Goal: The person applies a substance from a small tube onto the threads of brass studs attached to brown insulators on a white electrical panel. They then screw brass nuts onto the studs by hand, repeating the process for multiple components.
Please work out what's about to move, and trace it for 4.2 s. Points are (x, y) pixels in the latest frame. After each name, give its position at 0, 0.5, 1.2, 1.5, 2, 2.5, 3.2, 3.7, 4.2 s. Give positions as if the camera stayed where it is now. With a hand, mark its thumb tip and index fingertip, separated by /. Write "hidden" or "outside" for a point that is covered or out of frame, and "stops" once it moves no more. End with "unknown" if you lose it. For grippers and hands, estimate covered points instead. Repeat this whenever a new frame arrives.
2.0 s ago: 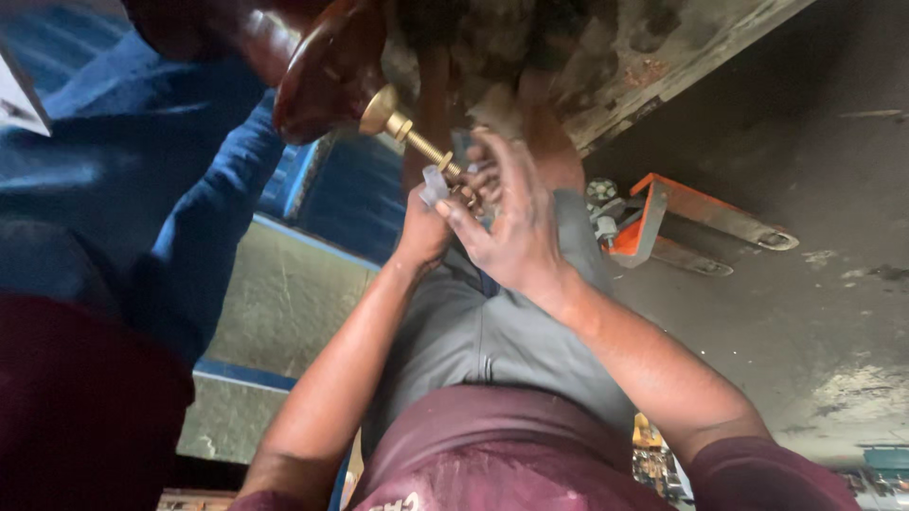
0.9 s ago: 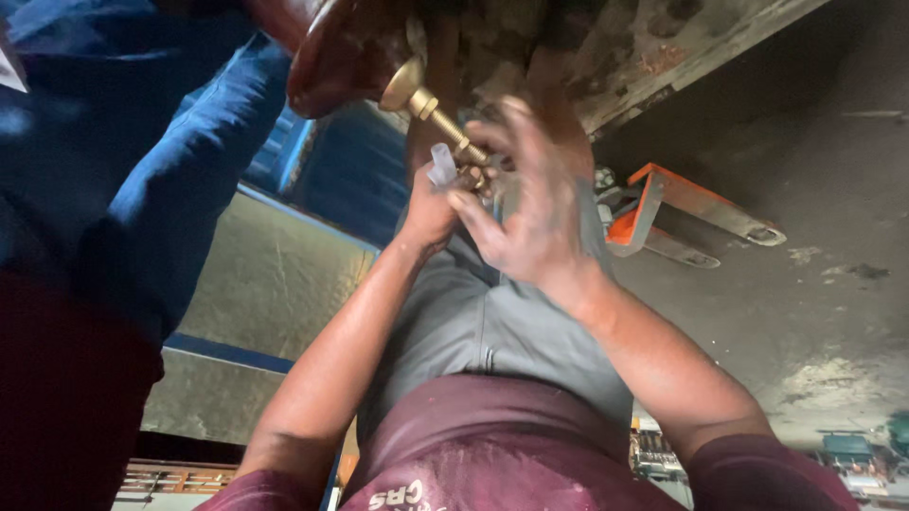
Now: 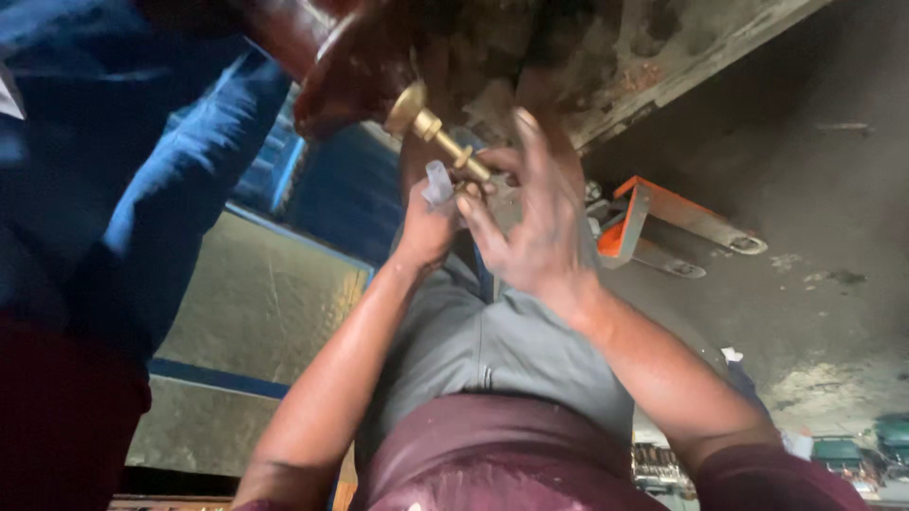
small clear plastic bag of nuts: (439, 185) (416, 183) (379, 176) (393, 168) (394, 165) (385, 166) (383, 168) (392, 173) (391, 185)
brass hex nut: (463, 158) (436, 148) (398, 139) (414, 131) (409, 129) (403, 126) (389, 117) (388, 117) (397, 127)
left hand: (471, 185)/(480, 180) (455, 183)/(463, 177) (414, 176)/(436, 165) (428, 171)/(442, 158) (439, 171)/(448, 161) (425, 165)/(442, 151) (431, 169)/(440, 159) (434, 177)/(440, 163) (429, 186)/(440, 165)
right hand: (458, 202)/(531, 112) (428, 196)/(494, 98) (412, 105)/(442, 58) (418, 96)/(448, 48) (392, 113)/(426, 48) (409, 80)/(444, 66) (371, 98)/(420, 65) (378, 123)/(415, 88) (385, 123)/(418, 101)

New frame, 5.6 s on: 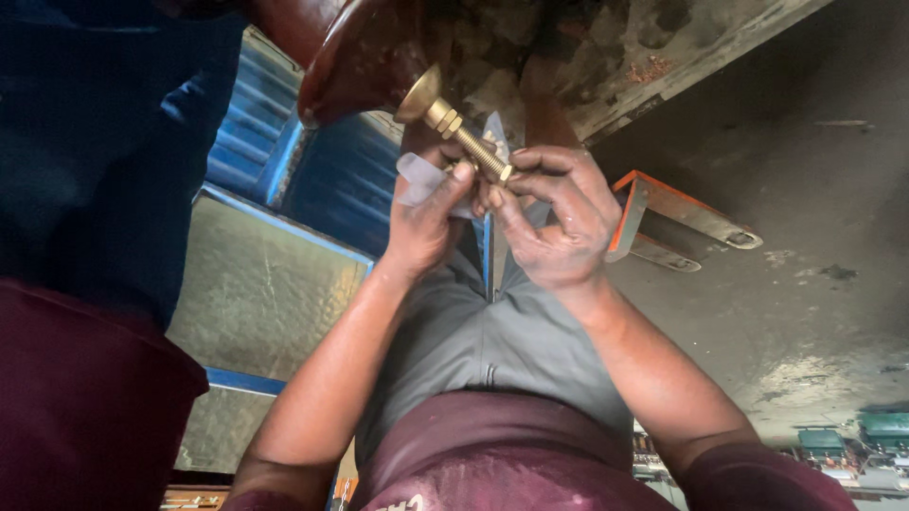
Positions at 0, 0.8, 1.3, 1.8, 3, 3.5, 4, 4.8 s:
small clear plastic bag of nuts: (428, 180) (414, 173) (415, 172) (423, 170) (415, 165) (409, 165) (414, 154) (416, 159)
left hand: (465, 169)/(479, 156) (454, 162)/(464, 154) (458, 160)/(470, 156) (464, 160)/(478, 147) (458, 157)/(466, 143) (452, 156)/(459, 148) (458, 146)/(472, 134) (460, 154)/(472, 140)
right hand: (494, 186)/(518, 176) (526, 159)/(529, 148) (492, 188)/(520, 164) (519, 171)/(506, 175) (493, 192)/(498, 187) (494, 184)/(511, 175) (488, 188)/(513, 183) (503, 169)/(505, 153)

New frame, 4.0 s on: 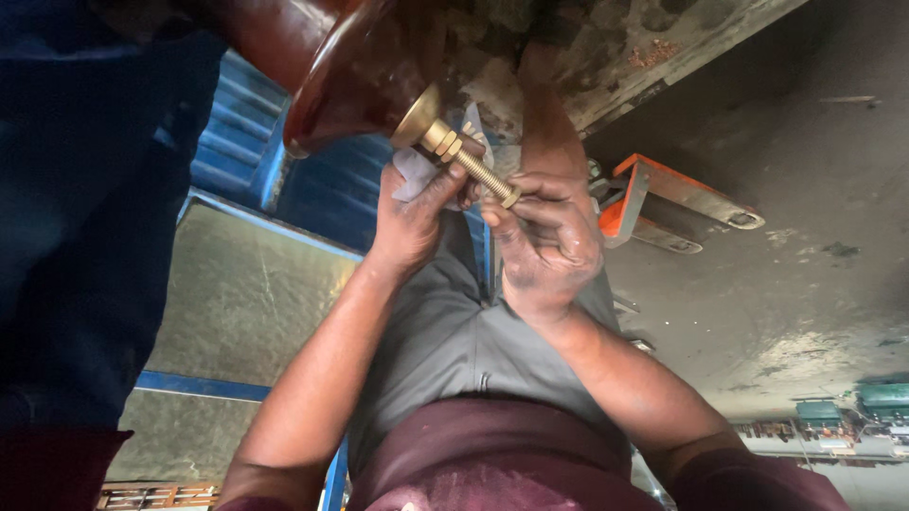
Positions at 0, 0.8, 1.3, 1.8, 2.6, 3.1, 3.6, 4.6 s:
small clear plastic bag of nuts: (418, 173) (420, 176) (409, 170) (417, 163) (432, 166) (440, 161) (443, 163) (425, 181)
brass hex nut: (511, 197) (507, 184) (508, 192) (505, 189) (514, 185) (510, 172) (492, 169) (450, 153)
left hand: (462, 165)/(476, 151) (463, 172)/(474, 155) (450, 162)/(459, 159) (458, 162)/(466, 139) (467, 158)/(476, 139) (477, 158)/(488, 137) (481, 168)/(489, 148) (461, 175)/(469, 178)
right hand: (493, 209)/(517, 203) (509, 193)/(510, 173) (495, 213)/(560, 160) (480, 223)/(566, 168) (513, 211)/(538, 157) (553, 98)/(591, 94) (508, 123)/(534, 110) (452, 164)/(493, 109)

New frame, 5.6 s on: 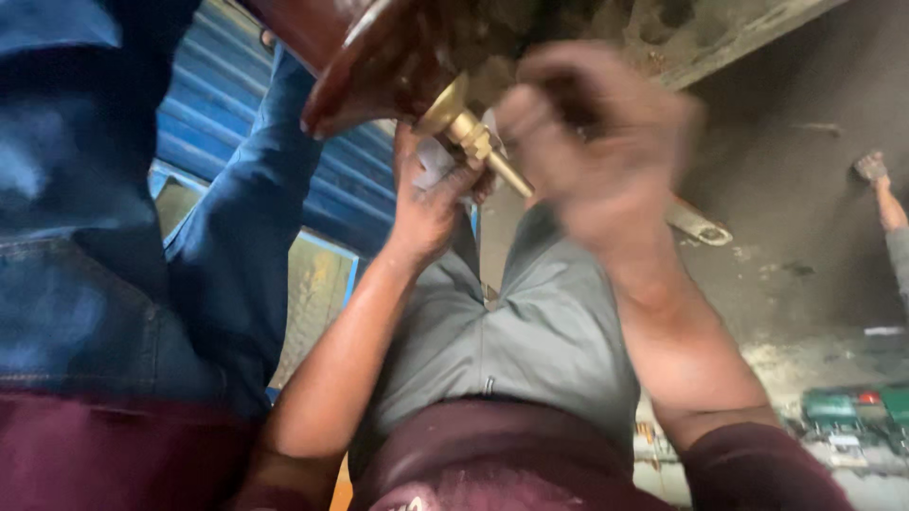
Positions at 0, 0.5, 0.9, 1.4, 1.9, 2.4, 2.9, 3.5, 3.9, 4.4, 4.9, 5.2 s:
small clear plastic bag of nuts: (435, 166) (561, 221) (614, 316) (674, 390) (750, 454) outside hidden hidden hidden hidden hidden hidden
brass hex nut: (483, 146) outside stops
left hand: (478, 161)/(449, 101) (572, 236)/(588, 219) (634, 347)/(657, 325) (694, 415)/(726, 392) (775, 489)/(811, 466) outside unknown
right hand: (514, 77)/(555, 53) (664, 123)/(655, 122) (691, 264)/(618, 276) (804, 370)/(707, 400) (867, 309)/(794, 335) outside unknown

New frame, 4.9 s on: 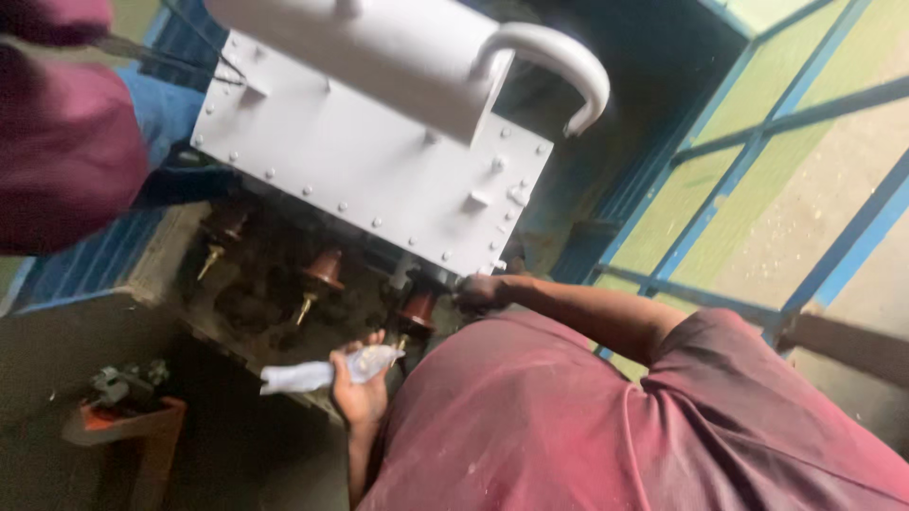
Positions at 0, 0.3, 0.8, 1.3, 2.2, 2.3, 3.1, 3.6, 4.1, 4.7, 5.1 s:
small clear plastic bag of nuts: (335, 372) (391, 355) (406, 324) (508, 274) (640, 39) outside outside outside outside outside outside
left hand: (331, 353)/(358, 343) (391, 338)/(415, 331) (420, 309)/(430, 318) (523, 265)/(534, 269) (662, 17)/(666, 16) outside outside outside outside outside outside
right hand: (447, 307)/(453, 316) (570, 229)/(567, 233) (598, 202)/(595, 202) (633, 72)/(625, 78) outside outside outside outside outside outside outside

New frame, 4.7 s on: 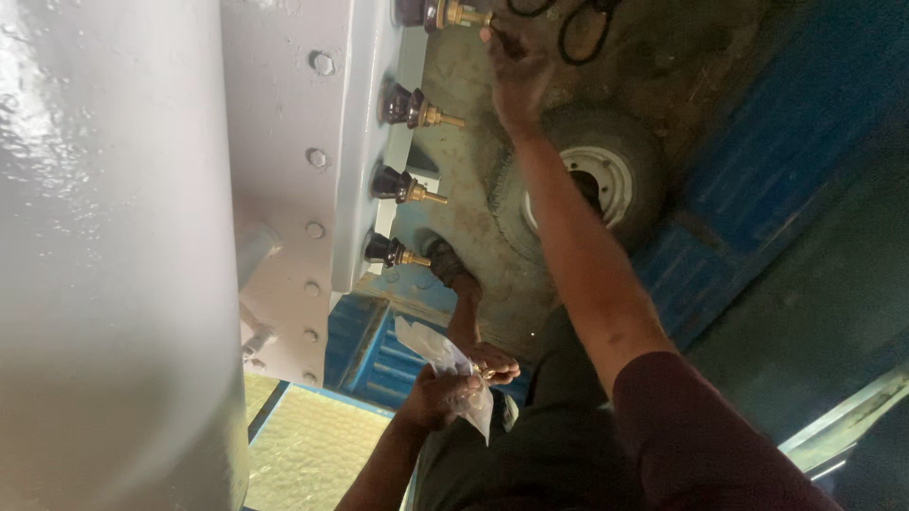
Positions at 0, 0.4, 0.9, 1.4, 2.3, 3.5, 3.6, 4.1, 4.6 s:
small clear plastic bag of nuts: (452, 370) (451, 367) (446, 359) (454, 354) (482, 275) (486, 224) (488, 223) (485, 213) (486, 212)
brass hex nut: (490, 20) (481, 20) (480, 19) (473, 21) (461, 25) outside outside outside hidden
left hand: (472, 384)/(498, 368) (470, 380)/(497, 363) (464, 373)/(489, 357) (473, 367)/(490, 356) (491, 278)/(498, 287) (503, 228)/(509, 222) (504, 228)/(510, 221) (503, 219)/(508, 213) (503, 219)/(508, 211)
right hand: (488, 36)/(495, 20) (492, 37)/(486, 19) (482, 29)/(479, 19) (481, 29)/(474, 22) (459, 30)/(464, 16) outside outside outside outside

